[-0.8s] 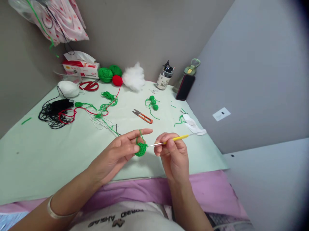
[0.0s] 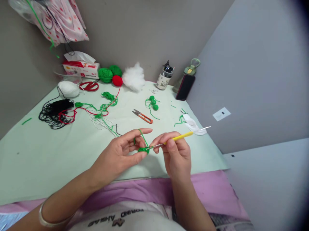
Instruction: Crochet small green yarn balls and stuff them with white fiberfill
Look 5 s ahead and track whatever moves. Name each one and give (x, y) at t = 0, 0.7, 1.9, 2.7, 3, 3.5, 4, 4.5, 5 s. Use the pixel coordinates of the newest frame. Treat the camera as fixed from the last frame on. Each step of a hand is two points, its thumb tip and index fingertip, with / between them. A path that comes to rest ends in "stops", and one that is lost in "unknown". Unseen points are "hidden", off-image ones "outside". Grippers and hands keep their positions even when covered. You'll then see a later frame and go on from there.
yellow-handled crochet hook: (178, 138) (174, 178) (177, 140) (179, 140) (183, 143) (178, 142) (178, 138) (180, 140) (180, 144)
left hand: (149, 152)/(152, 132) (149, 147)/(151, 130) (148, 144)/(152, 126) (149, 145)/(153, 137) (148, 145)/(152, 136) (148, 144)/(152, 135) stops
right hand: (168, 138)/(161, 143) (152, 156)/(144, 153) (166, 140)/(158, 141) (170, 139)/(163, 142) (171, 141)/(164, 142) (169, 140)/(162, 140) (174, 136)/(164, 140) (173, 140)/(162, 143) (169, 143)/(159, 144)

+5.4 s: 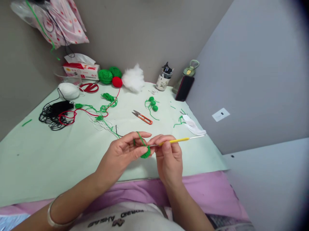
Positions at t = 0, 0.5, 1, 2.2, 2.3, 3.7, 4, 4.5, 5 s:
yellow-handled crochet hook: (174, 141) (169, 141) (174, 143) (174, 148) (175, 150) (178, 158) (181, 160) (162, 186) (161, 178)
small green crochet ball: (146, 152) (145, 152) (142, 152) (152, 151) (152, 150) (139, 146) (139, 145) (137, 143) (135, 138)
left hand: (150, 146)/(151, 136) (151, 149)/(150, 128) (147, 151)/(152, 130) (149, 143)/(153, 132) (149, 145)/(154, 132) (143, 146)/(146, 130) (144, 145)/(146, 129) (143, 143)/(145, 129) (142, 137)/(141, 125)
right hand: (165, 140)/(156, 144) (161, 140)/(153, 144) (166, 142)/(159, 144) (157, 144)/(154, 143) (156, 144)/(152, 143) (158, 153)/(150, 150) (159, 153)/(152, 150) (145, 159)/(139, 154) (145, 156)/(136, 150)

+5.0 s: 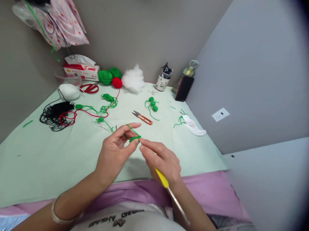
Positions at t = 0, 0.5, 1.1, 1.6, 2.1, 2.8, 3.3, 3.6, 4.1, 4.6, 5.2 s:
yellow-handled crochet hook: (161, 178) (155, 179) (179, 145) (174, 142) (177, 168) (180, 152) (184, 149) (181, 157) (177, 138) (179, 164) (179, 171)
small green crochet ball: (135, 139) (141, 143) (137, 146) (144, 149) (143, 142) (146, 147) (143, 145) (146, 148) (147, 149) (141, 148) (140, 149)
left hand: (142, 138)/(140, 126) (146, 142)/(144, 124) (141, 146)/(146, 129) (146, 145)/(148, 126) (145, 141)/(145, 128) (149, 146)/(145, 119) (146, 144)/(141, 118) (150, 147)/(141, 119) (148, 146)/(141, 118) (144, 146)/(137, 114) (143, 145)/(136, 118)
right hand: (145, 156)/(136, 150) (147, 153)/(138, 147) (163, 144)/(157, 145) (162, 141)/(155, 142) (158, 152)/(152, 147) (163, 144)/(157, 144) (169, 146)/(160, 145) (164, 149)/(155, 146) (171, 137)/(163, 142) (158, 155)/(149, 153) (158, 161)/(149, 156)

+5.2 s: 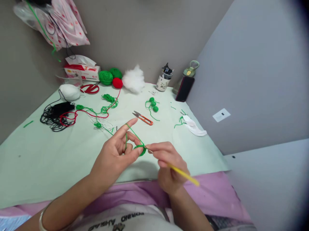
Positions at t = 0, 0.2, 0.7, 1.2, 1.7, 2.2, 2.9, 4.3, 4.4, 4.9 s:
yellow-handled crochet hook: (181, 173) (182, 149) (179, 177) (162, 188) (179, 144) (177, 142) (179, 142) (161, 183) (174, 171) (178, 146)
small green crochet ball: (141, 150) (142, 150) (137, 148) (146, 153) (142, 151) (144, 151) (149, 150) (149, 148) (148, 153) (147, 152)
left hand: (144, 146)/(136, 119) (144, 145)/(138, 120) (139, 146)/(139, 122) (151, 152)/(146, 126) (146, 147)/(146, 126) (149, 148)/(148, 125) (149, 146)/(151, 128) (150, 148)/(148, 129) (150, 148)/(150, 131) (149, 152)/(152, 133)
right hand: (159, 162)/(150, 157) (167, 148)/(157, 148) (157, 163)/(147, 159) (147, 158)/(141, 156) (168, 143)/(160, 146) (167, 140)/(159, 143) (165, 141)/(158, 142) (150, 154)/(143, 152) (155, 154)/(148, 151) (163, 145)/(155, 146)

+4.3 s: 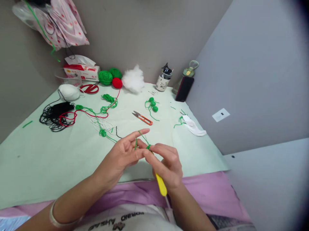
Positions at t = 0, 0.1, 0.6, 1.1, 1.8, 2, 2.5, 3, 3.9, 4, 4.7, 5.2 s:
yellow-handled crochet hook: (161, 183) (174, 171) (178, 146) (165, 179) (169, 160) (170, 147) (173, 109) (136, 111) (131, 122) stops
small green crochet ball: (149, 148) (147, 153) (147, 152) (146, 153) (139, 146) (137, 144) (128, 139) (108, 105) (138, 109) (136, 109) (133, 114) (124, 106)
left hand: (149, 148)/(148, 129) (149, 148)/(149, 131) (149, 152)/(152, 133) (150, 146)/(151, 130) (148, 149)/(138, 142) (148, 148)/(140, 144) (126, 139)/(115, 139) (101, 83)/(101, 89) (121, 85)/(123, 84) (118, 82)/(121, 80) (125, 95)/(127, 95) (119, 92)/(118, 89)
right hand: (149, 154)/(142, 152) (155, 154)/(147, 151) (163, 145)/(155, 146) (149, 154)/(144, 151) (149, 148)/(141, 145) (152, 135)/(144, 131) (156, 94)/(152, 94) (131, 103)/(129, 109) (132, 87)/(131, 93) (130, 84)/(130, 93) (127, 85)/(128, 98) (126, 88)/(125, 100)

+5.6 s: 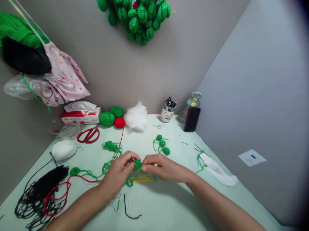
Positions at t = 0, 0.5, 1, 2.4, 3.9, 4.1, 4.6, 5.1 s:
small green crochet ball: (138, 166) (148, 172) (148, 172) (148, 172) (146, 161) (147, 156) (150, 163) (143, 154)
small white fiberfill tuft: hidden hidden hidden (115, 91) (128, 159) (136, 157) (139, 165) (132, 156)
left hand: (136, 163)/(141, 163) (143, 149)/(146, 150) (140, 112)/(141, 105) (115, 85)/(115, 86) (144, 159)/(141, 161) (147, 162)/(143, 156) (148, 167)/(153, 161) (143, 157)/(147, 153)
right hand: (142, 165)/(144, 174) (143, 111)/(146, 107) (139, 116)/(142, 103) (144, 113)/(144, 111) (147, 152)/(145, 145) (149, 147)/(148, 143) (150, 151)/(148, 135) (158, 141)/(156, 152)

